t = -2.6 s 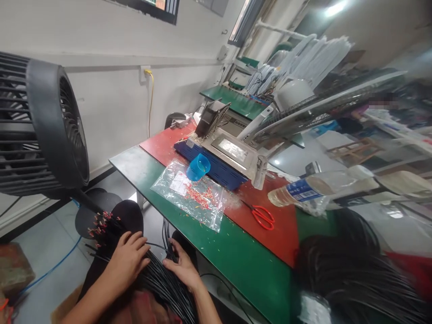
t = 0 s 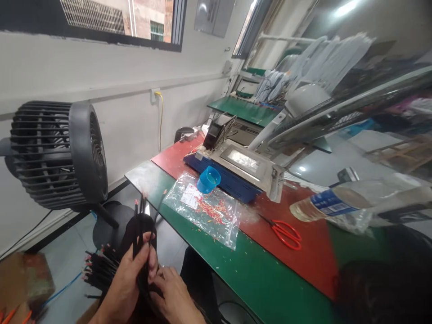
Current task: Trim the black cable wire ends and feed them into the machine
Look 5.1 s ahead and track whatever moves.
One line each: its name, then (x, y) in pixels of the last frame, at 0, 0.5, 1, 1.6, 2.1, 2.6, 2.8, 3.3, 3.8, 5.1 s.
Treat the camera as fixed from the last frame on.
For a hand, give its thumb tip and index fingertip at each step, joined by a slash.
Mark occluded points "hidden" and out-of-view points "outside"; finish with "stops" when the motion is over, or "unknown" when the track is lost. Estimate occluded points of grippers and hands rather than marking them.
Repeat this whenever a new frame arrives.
red-handled scissors: (282, 231) (282, 231) (282, 231) (282, 231) (282, 231) (275, 220) (275, 223) (287, 225) (242, 244) (227, 247)
small bunch of black cables: (141, 248) (169, 252) (210, 258) (202, 258) (208, 255) (193, 229) (200, 226) (204, 218) (205, 222) (214, 224)
right hand: (149, 295)/(146, 285) (199, 260)/(192, 243) (200, 258)/(196, 253) (219, 251)/(217, 256) (222, 259)/(222, 268) (293, 228)/(287, 220) (311, 238)/(297, 230) (304, 234)/(299, 229) (252, 258)/(252, 247) (236, 247)/(255, 264)

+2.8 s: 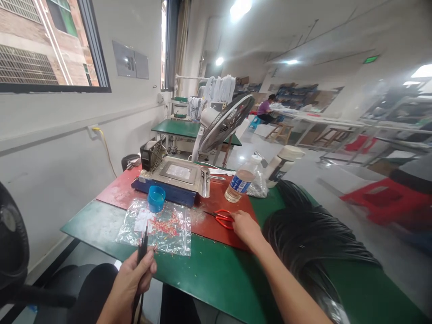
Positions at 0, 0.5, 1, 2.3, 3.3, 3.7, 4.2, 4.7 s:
red-handled scissors: (222, 217) (229, 215) (197, 250) (188, 259) (193, 254) (192, 261) stops
small bunch of black cables: (142, 255) (145, 245) (147, 247) (158, 246) (171, 261) stops
left hand: (154, 249)/(156, 256) (158, 240)/(159, 248) (162, 239)/(160, 247) (174, 238)/(170, 242) (185, 259)/(183, 266) (181, 256)/(180, 275) (186, 260)/(182, 278) (185, 260)/(182, 276)
right hand: (237, 219)/(230, 217) (232, 218)/(229, 215) (190, 261)/(191, 251) (182, 258)/(197, 265) (186, 247)/(190, 265) (183, 250)/(186, 271) (185, 249)/(186, 267) (184, 253)/(186, 269)

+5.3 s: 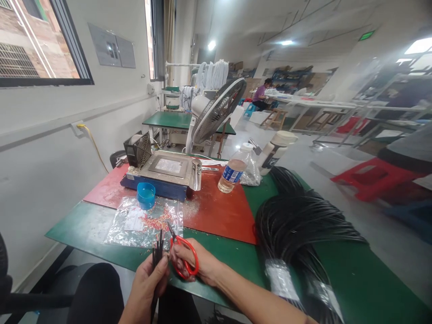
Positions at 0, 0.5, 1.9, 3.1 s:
left hand: (170, 255)/(169, 264) (169, 255)/(169, 253) stops

